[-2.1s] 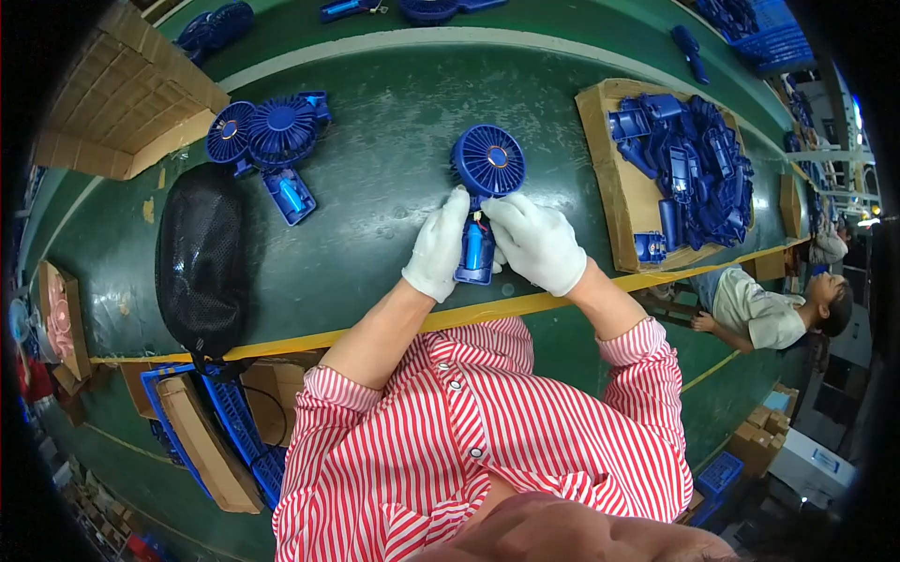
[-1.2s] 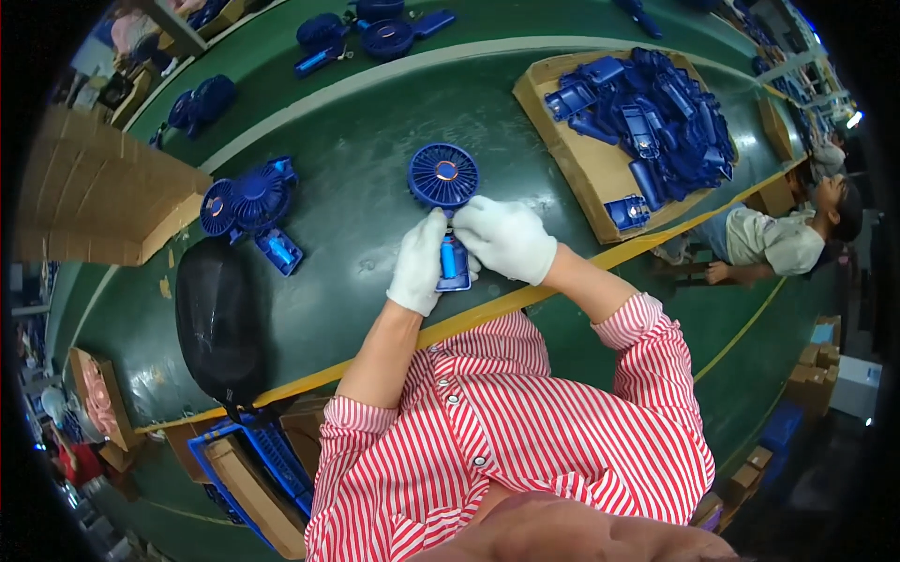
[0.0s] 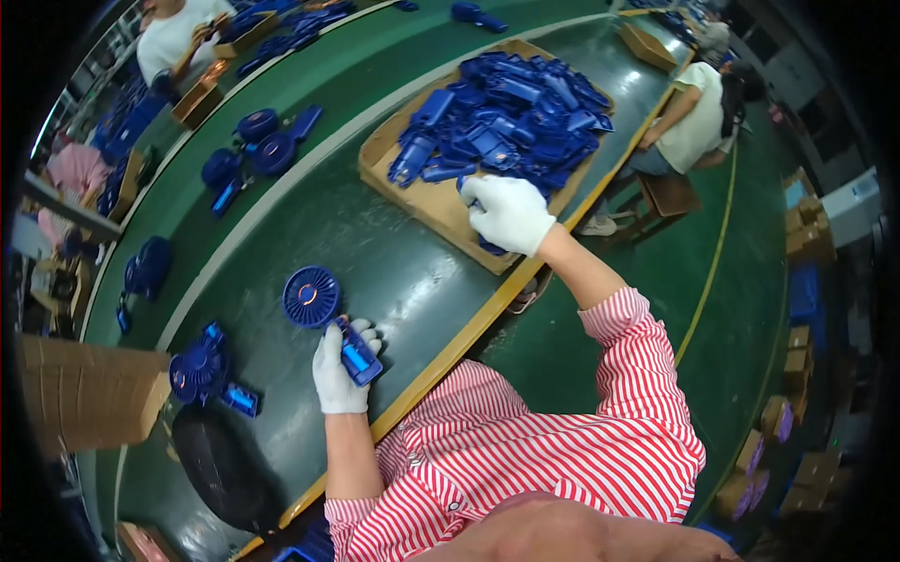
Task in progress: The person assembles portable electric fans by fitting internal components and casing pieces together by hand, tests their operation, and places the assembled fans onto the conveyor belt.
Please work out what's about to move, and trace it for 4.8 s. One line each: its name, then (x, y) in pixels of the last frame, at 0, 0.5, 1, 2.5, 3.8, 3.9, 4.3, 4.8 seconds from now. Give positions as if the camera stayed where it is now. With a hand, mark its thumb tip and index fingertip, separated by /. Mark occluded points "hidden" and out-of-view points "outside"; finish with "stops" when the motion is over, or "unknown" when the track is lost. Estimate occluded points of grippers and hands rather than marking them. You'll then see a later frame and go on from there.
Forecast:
blue plastic handle cover: (467, 188) (349, 335) (348, 342) (340, 335) (356, 348) (354, 349) (360, 356) (353, 359)
left hand: (331, 325)/(346, 319) (323, 338)/(333, 324) (323, 336)/(334, 325) (298, 336)/(342, 296) (337, 327)/(343, 308) (334, 334)/(343, 311) (359, 359)/(342, 321) (357, 352)/(334, 324)
right hand: (474, 208)/(471, 200) (354, 332)/(343, 305) (369, 359)/(348, 316) (363, 350)/(345, 307) (368, 362)/(342, 320) (371, 366)/(342, 320) (381, 373)/(348, 316) (372, 384)/(347, 312)

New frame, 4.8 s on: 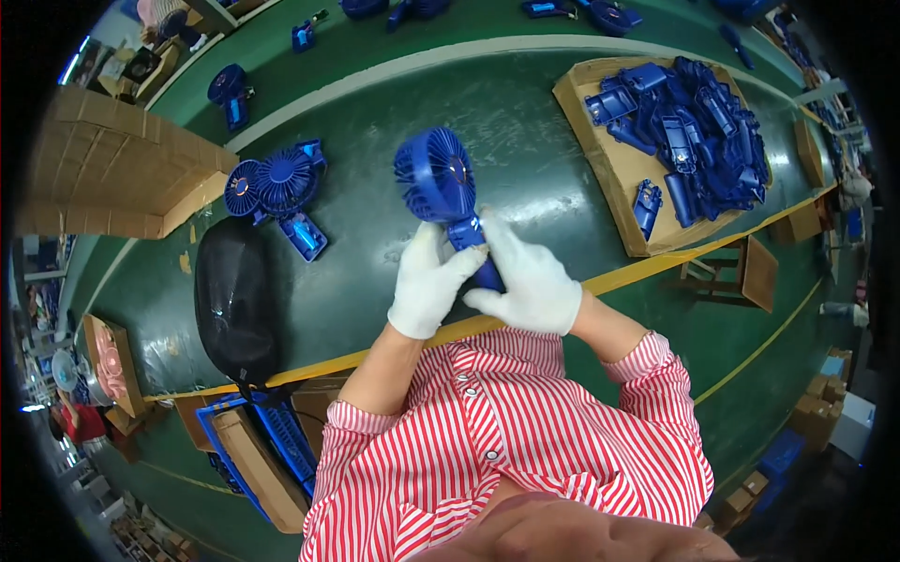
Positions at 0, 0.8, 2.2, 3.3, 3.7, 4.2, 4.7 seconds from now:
blue plastic handle cover: (478, 256) (488, 241) (485, 238) (486, 188) stops
left hand: (483, 250)/(466, 208) (477, 248)/(473, 206) (483, 228)/(483, 209) (441, 214)/(471, 216) (416, 207)/(461, 207) (439, 223)/(452, 211) (435, 214)/(465, 219)
right hand: (473, 290)/(491, 206) (488, 272)/(494, 205) (483, 268)/(491, 198) (477, 234)/(456, 218) (476, 236)/(450, 224) (470, 234)/(447, 221) (471, 244)/(458, 233)

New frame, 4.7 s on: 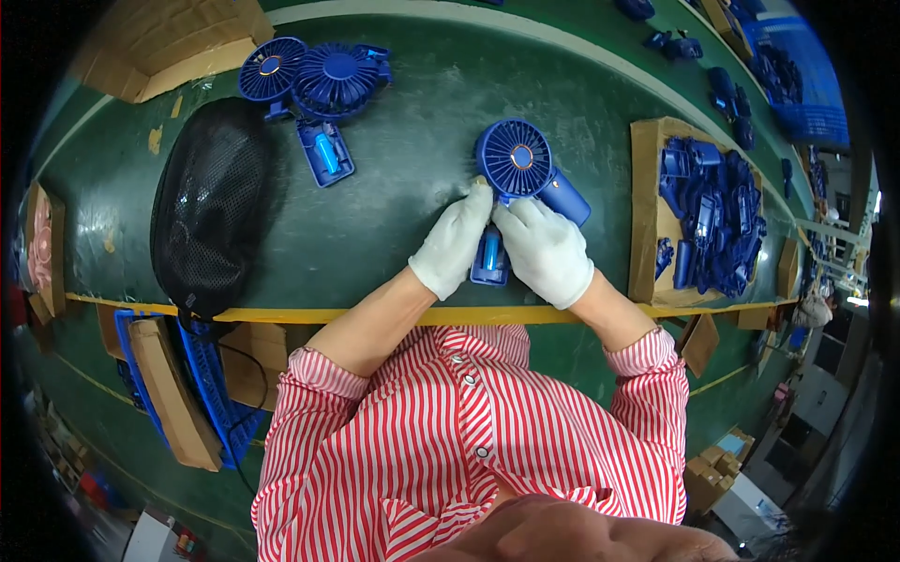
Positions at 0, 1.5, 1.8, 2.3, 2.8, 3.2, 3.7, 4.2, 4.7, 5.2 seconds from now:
blue handheld fan: (505, 194) (488, 180) (493, 175) (498, 170) (488, 180) (493, 184) (516, 179) (513, 184) (517, 185) (470, 184)
blue plastic handle cover: (564, 198) (556, 210) (549, 218) (515, 216) (533, 235) (544, 245) (551, 244) (544, 256) (546, 253) (516, 249)
left hand: (487, 189)/(505, 204) (498, 191)/(509, 192) (492, 169)/(526, 176) (478, 162)/(525, 164) (512, 199)/(521, 182) (515, 203)/(522, 185) (510, 227)/(532, 204) (533, 247)/(523, 190) (526, 241)/(515, 194) (497, 217)/(500, 186)
right hand: (507, 233)/(499, 217) (550, 227)/(562, 183) (536, 237)/(555, 189) (515, 229)/(535, 189) (521, 255)/(542, 211) (523, 256)/(548, 212) (529, 265)/(551, 204) (506, 289)/(540, 200) (509, 278)/(546, 200) (505, 266)/(524, 201)

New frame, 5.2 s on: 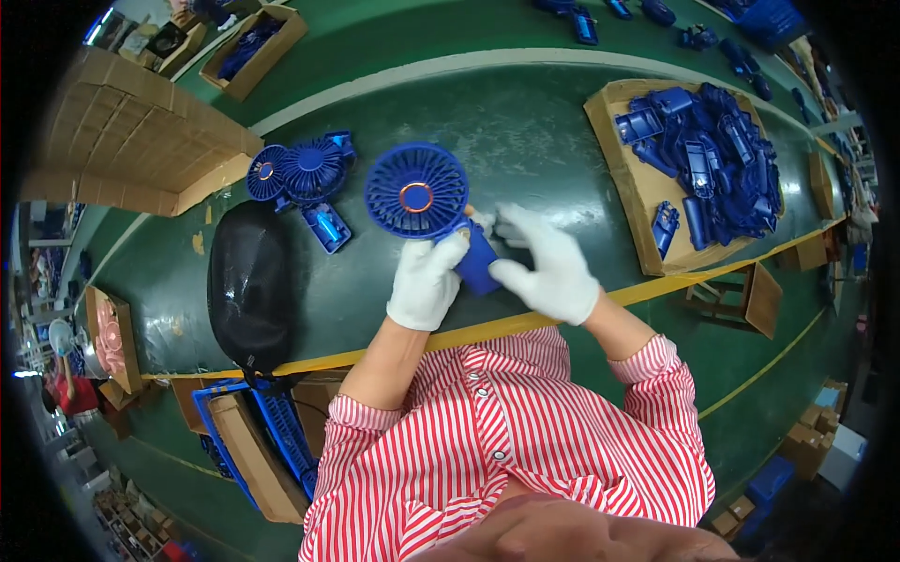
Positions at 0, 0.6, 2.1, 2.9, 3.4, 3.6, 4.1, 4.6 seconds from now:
blue handheld fan: (437, 216) (480, 207) outside outside outside outside (691, 23) (691, 23)
blue plastic handle cover: (477, 259) (502, 248) (677, 6) outside outside outside (703, 39) (703, 39)
left hand: (467, 237)/(467, 209) (492, 245)/(493, 206) (468, 227)/(477, 210) (481, 222)/(487, 205) (484, 219)/(490, 204) (490, 217)/(496, 201) (499, 210)/(501, 193) (465, 154)/(425, 106)
right hand: (490, 278)/(491, 215) (481, 264)/(478, 247) (660, 17)/(669, 20) (612, 15)/(623, 12) outside (666, 15)/(668, 15) (622, 18)/(634, 8) (554, 26)/outside

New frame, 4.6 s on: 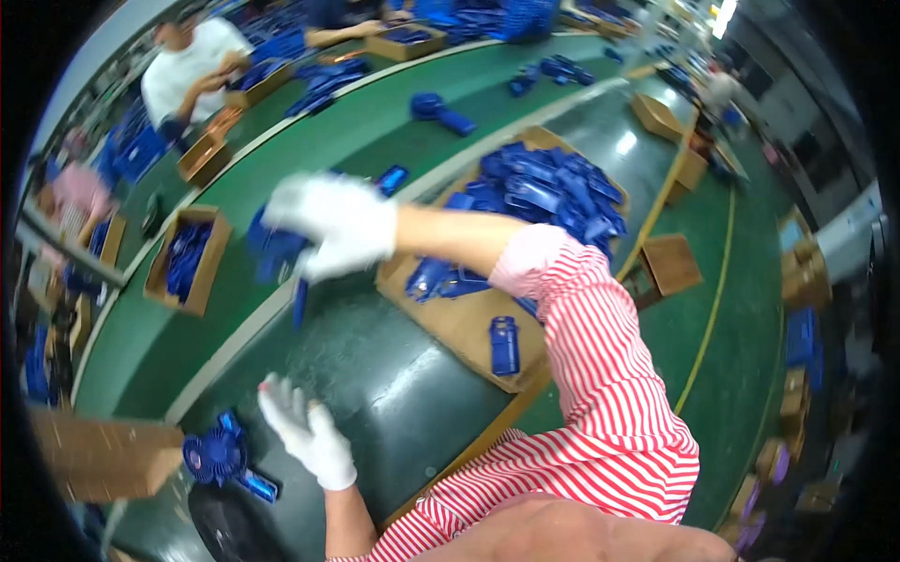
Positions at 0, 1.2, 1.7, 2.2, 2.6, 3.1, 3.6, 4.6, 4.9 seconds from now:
blue handheld fan: (283, 253) (311, 431) (292, 498) (273, 539) (331, 515) (426, 440) (405, 476) (342, 487) (341, 477)
blue handheld fan: (377, 181) (348, 187) (226, 392) (237, 420) stops
left hand: (312, 406)/(266, 382) (318, 432)/(302, 411) (345, 455)/(312, 428) (315, 497)/(287, 462) (361, 475)/(321, 440) (437, 468)/(440, 442) (406, 448)/(409, 436) (378, 443)/(392, 435) (381, 437)/(387, 431)
right hand: (308, 262)/(282, 222) (357, 198)/(364, 193) (253, 382)/(247, 378) (278, 421)/(274, 411) (381, 437)/(363, 416) (450, 355)/(387, 392) (431, 453)/(395, 425) (402, 417)/(397, 402) (394, 443)/(395, 422)

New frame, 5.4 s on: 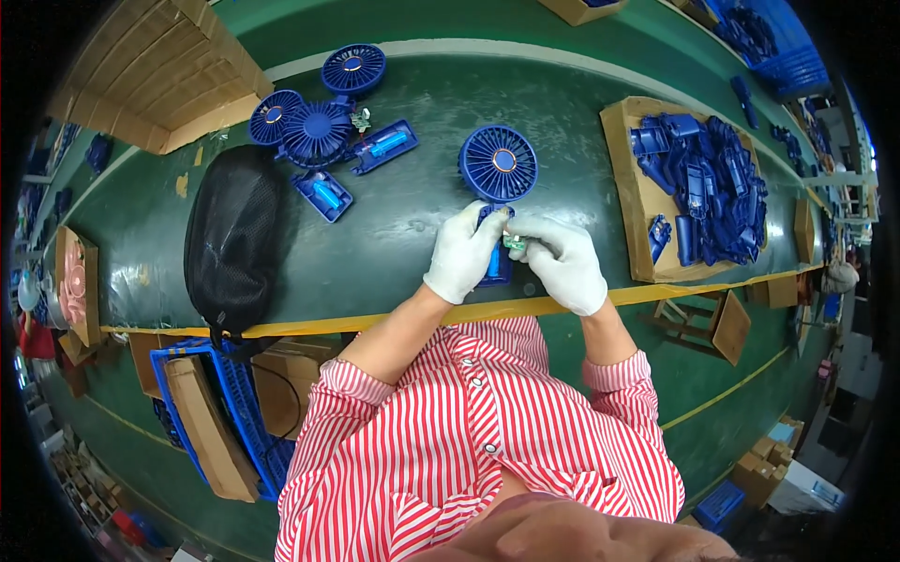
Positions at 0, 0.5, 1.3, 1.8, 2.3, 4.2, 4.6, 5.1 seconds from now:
left hand: (501, 214)/(502, 220) (495, 205)/(506, 216) (493, 204)/(512, 221) (485, 197)/(509, 220) (482, 192)/(507, 227) (481, 192)/(512, 229) (468, 188)/(510, 224) (467, 187)/(505, 224)
right hand: (529, 249)/(509, 221) (510, 252)/(508, 237) (514, 234)/(512, 211) (521, 225)/(512, 204) (518, 229)/(507, 207) (521, 224)/(506, 209) (511, 236)/(502, 221) (507, 239)/(501, 224)

